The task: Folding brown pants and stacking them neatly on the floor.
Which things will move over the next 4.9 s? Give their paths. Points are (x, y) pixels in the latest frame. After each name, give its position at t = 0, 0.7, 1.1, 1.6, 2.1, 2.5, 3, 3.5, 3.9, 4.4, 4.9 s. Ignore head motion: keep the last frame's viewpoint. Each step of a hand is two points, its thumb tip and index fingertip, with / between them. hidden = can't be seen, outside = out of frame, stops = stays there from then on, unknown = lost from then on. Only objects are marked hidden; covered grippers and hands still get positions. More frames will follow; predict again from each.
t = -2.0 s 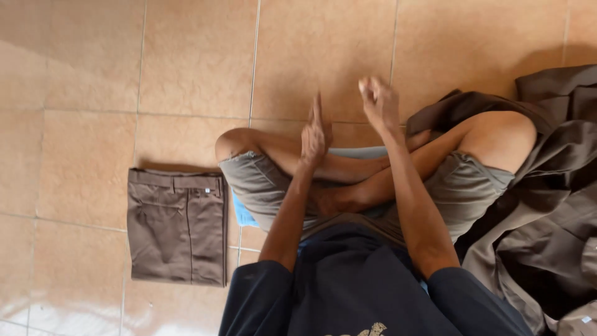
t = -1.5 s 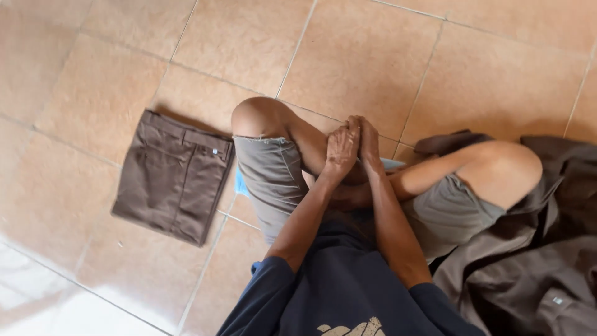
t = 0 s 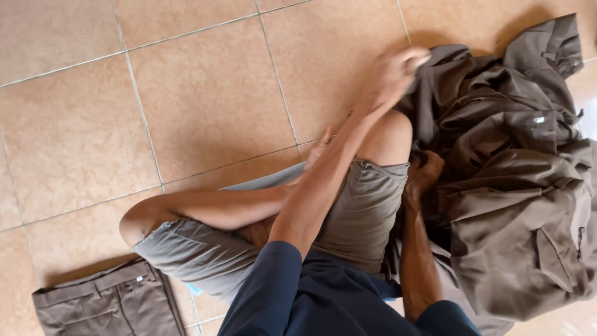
brown pants: (518, 215) (518, 215) (511, 209) (313, 157) (302, 142) (271, 151) (198, 179) (168, 170) (173, 164) (224, 144) (194, 162)
left hand: (414, 67)/(428, 60) (339, 154)/(341, 141) (309, 166)/(301, 153) (228, 188)/(250, 157) (284, 185)/(262, 173) (238, 169)/(227, 158) (144, 211)/(109, 214) (164, 186)/(138, 189) (178, 188)/(149, 178) (196, 194)/(208, 177) (139, 179)/(117, 168)
right hand: (416, 160)/(422, 152) (461, 197)/(481, 188) (496, 179)/(515, 193) (239, 155)/(237, 125) (363, 179)/(388, 158) (375, 149)/(389, 146) (233, 220)/(235, 178) (250, 151)/(255, 149) (211, 166)/(196, 135) (272, 191)/(275, 186) (273, 136)/(284, 120)

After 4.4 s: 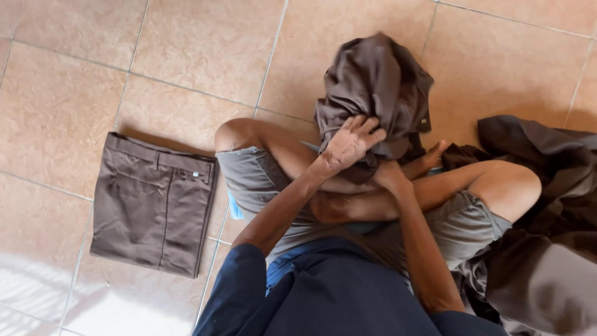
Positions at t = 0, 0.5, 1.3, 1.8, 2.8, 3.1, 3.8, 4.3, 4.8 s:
brown pants: (375, 101) (352, 99) (351, 97) (384, 100) (372, 105) (340, 103) (321, 103) (334, 111) (370, 126)
left hand: (332, 128)/(362, 120) (299, 83)/(294, 61) (344, 79)/(351, 42) (339, 46)/(336, 44) (377, 146)/(370, 100) (393, 169)/(392, 126) (251, 117)/(261, 117) (256, 122)/(261, 122) (384, 148)/(381, 141)
right hand: (372, 169)/(375, 166) (425, 122)/(444, 114) (412, 107)/(421, 106) (447, 113)/(451, 114) (429, 135)/(432, 117) (403, 163)/(397, 147) (415, 133)/(423, 124) (391, 201)/(408, 170) (436, 196)/(438, 197)

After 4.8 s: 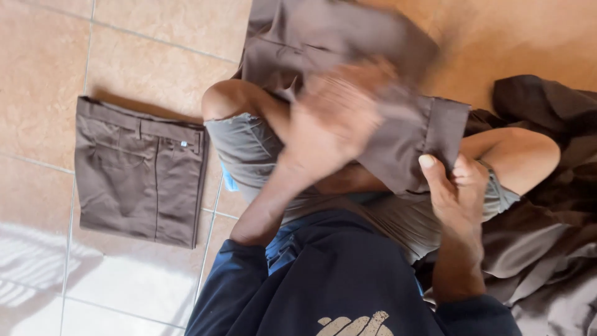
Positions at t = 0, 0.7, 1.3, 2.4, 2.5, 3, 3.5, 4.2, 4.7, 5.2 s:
brown pants: (359, 79) (362, 86) (323, 45) (379, 44) (390, 35) (383, 34) outside (395, 19) (354, 10) (349, 24)
left hand: (372, 106)/(369, 98) (419, 130)/(433, 111) (273, 16)/(262, 18) outside outside outside (183, 2)/(176, 10) (341, 50)/(353, 37) outside (219, 55)/(210, 38)
right hand: (430, 157)/(433, 158) (432, 158)/(437, 170) (341, 132)/(384, 97) (394, 80)/(411, 70) (434, 76)/(453, 52) (546, 36)/(548, 44) (444, 89)/(443, 78) (439, 80)/(439, 73) (536, 23)/(541, 10) (432, 105)/(429, 92)

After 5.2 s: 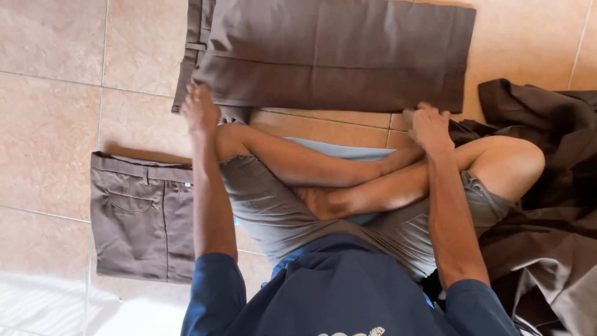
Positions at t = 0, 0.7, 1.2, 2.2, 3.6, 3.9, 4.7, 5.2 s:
brown pants: (326, 56) (314, 57) (319, 64) (311, 72) (300, 75) (302, 80) (246, 80) (264, 80)
left hand: (210, 95)/(201, 82) (268, 91)/(259, 80) (275, 88)/(266, 68) (295, 84)/(284, 63) (331, 127)/(330, 108) (326, 126)/(326, 108) (332, 141)/(332, 126) (337, 143)/(336, 133)
right hand: (417, 120)/(412, 108) (428, 90)/(438, 89) (435, 80)/(438, 80) (452, 77)/(464, 81) (446, 57)/(457, 51) (451, 63)/(465, 59) (325, 37)/(322, 24) (367, 86)/(381, 82)

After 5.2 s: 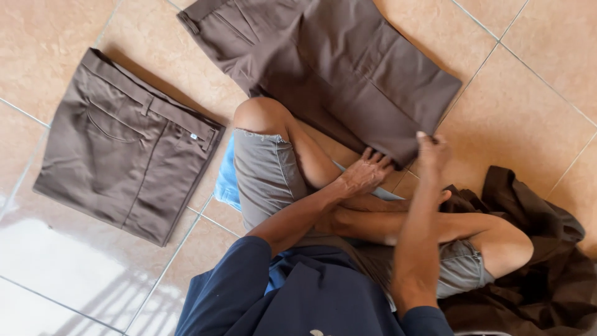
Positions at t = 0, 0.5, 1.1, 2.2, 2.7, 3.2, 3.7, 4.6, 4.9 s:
brown pants: (336, 75) (381, 92) (382, 90) (349, 84) (344, 73) (395, 85) (399, 96) (509, 87) (423, 107)
left hand: (383, 176)/(387, 167) (382, 94)/(371, 67) (402, 110)/(395, 106) (355, 126)/(376, 130) (323, 138)/(336, 124) (344, 74)/(331, 71) (333, 85)/(302, 76) (469, 117)/(485, 120) (374, 173)/(381, 151)
right hand: (423, 133)/(435, 137) (492, 159)/(492, 168) (498, 151)/(490, 162) (437, 35)/(438, 35) (398, 122)/(403, 127) (445, 131)/(443, 136) (424, 135)/(433, 144) (469, 156)/(448, 153) (445, 146)/(431, 153)

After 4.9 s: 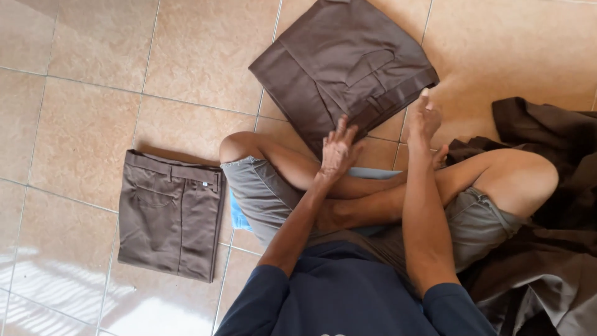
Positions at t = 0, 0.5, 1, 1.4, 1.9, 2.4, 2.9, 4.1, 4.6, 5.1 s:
brown pants: (343, 70) (351, 75) (368, 54) (356, 53) (360, 62) (360, 62) (360, 62) (304, 75) (96, 241) (155, 242)
left hand: (357, 147)/(351, 125) (317, 119)/(294, 116) (299, 86)/(283, 81) (310, 79)/(294, 55) (322, 84)/(309, 62) (323, 85)/(310, 62) (323, 83)/(311, 60) (234, 88)/(220, 81) (65, 288)/(53, 294) (166, 285)/(173, 289)
right hand: (426, 90)/(423, 104) (363, 116)/(376, 131) (410, 110)/(423, 110) (421, 103)/(425, 107) (389, 86)/(409, 66) (392, 88)/(411, 69) (394, 85)/(412, 66) (379, 33)/(376, 30) (141, 145)/(137, 141) (180, 188)/(184, 175)

